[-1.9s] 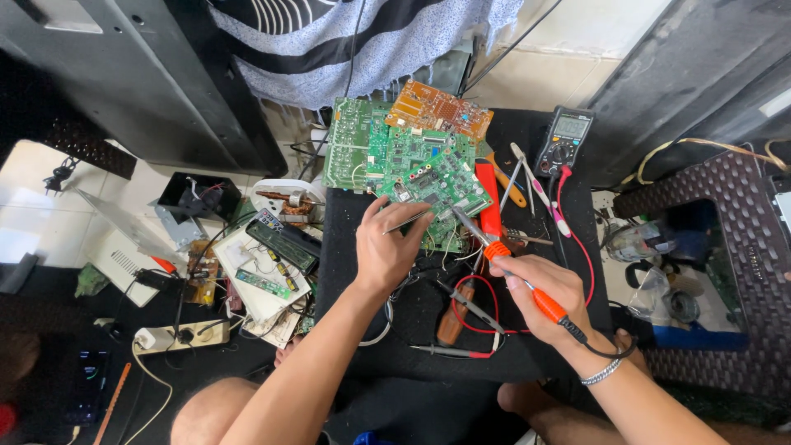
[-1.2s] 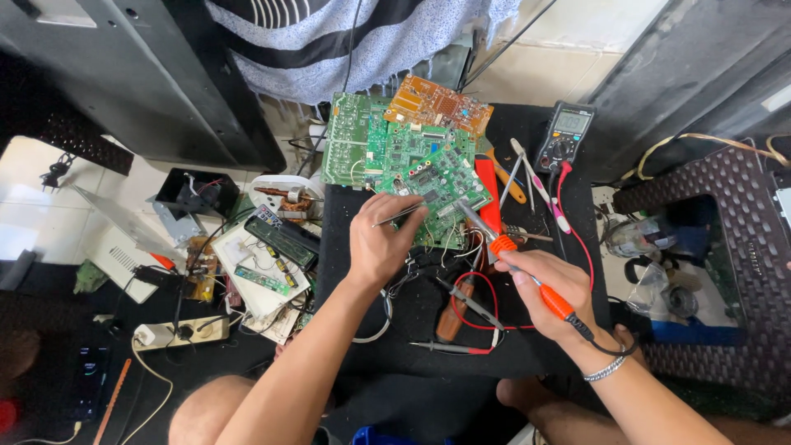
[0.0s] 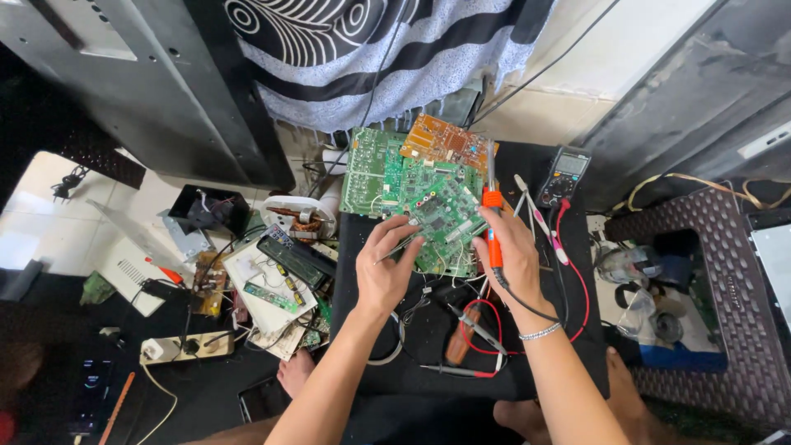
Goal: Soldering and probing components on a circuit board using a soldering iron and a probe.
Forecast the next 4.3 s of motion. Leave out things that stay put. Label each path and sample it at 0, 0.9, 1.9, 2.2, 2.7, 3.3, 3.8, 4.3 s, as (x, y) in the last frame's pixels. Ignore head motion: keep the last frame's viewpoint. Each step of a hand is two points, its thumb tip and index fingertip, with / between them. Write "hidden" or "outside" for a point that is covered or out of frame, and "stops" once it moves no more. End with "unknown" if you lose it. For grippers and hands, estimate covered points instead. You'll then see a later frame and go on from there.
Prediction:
orange soldering iron: (492, 205) (540, 213) (531, 223) (533, 225) (531, 229) (525, 235) stops
thin metal probe: (399, 248) (421, 251) stops
small green circuit board with AV jacks: (445, 216) (438, 202) stops
left hand: (421, 239)/(417, 230) (442, 231)/(434, 224) stops
right hand: (474, 236)/(480, 209) (554, 220)/(547, 207) (554, 227)/(542, 216) (554, 228)/(543, 218) (552, 230)/(539, 221) (544, 233)/(531, 227) (540, 233)/(527, 228) (538, 237)/(526, 231)

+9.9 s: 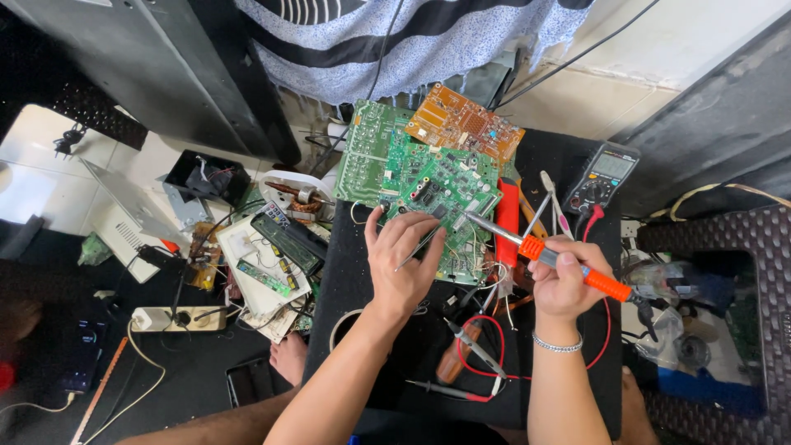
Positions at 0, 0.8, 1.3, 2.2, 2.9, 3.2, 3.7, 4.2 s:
orange soldering iron: (543, 253) (560, 233) (562, 222) (579, 217) (571, 221) stops
thin metal probe: (418, 248) (378, 255) hidden hidden hidden hidden hidden hidden
small green circuit board with AV jacks: (446, 197) (446, 197) (450, 200) (455, 173) stops
left hand: (444, 228)/(439, 223) (406, 219)/(416, 217) (447, 216)/(406, 195) (449, 186)/(410, 172) stops
right hand: (563, 252)/(549, 245) (579, 245)/(570, 230) (573, 238)/(575, 216) (601, 216)/(589, 211) (592, 217)/(580, 211) (588, 217)/(576, 212) stops

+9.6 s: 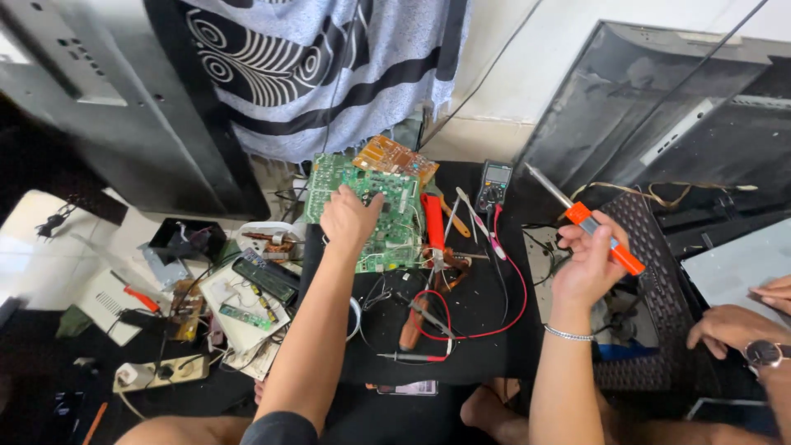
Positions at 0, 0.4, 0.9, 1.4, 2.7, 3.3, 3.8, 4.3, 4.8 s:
orange soldering iron: (585, 220) (558, 247) (523, 206) (518, 205) (514, 181) (474, 182) stops
thin metal probe: hidden hidden (410, 199) (412, 195) (402, 202) (380, 178) (413, 171) (415, 204) (419, 213)
small green circuit board with AV jacks: (381, 201) (409, 197) (426, 192) (430, 184) (431, 193) stops
left hand: (382, 199)/(351, 198) (392, 213)/(372, 206) (436, 235)/(400, 194) (439, 230)/(405, 184) (418, 222)/(397, 211) (390, 197)/(390, 182) (421, 180)/(424, 174) (436, 203)/(428, 192) (440, 208)/(431, 201)
right hand: (608, 228)/(598, 216) (571, 251)/(570, 243) (529, 204)/(531, 198) (525, 198)/(524, 199) (514, 192)/(519, 180) (453, 213)/(469, 180) stops

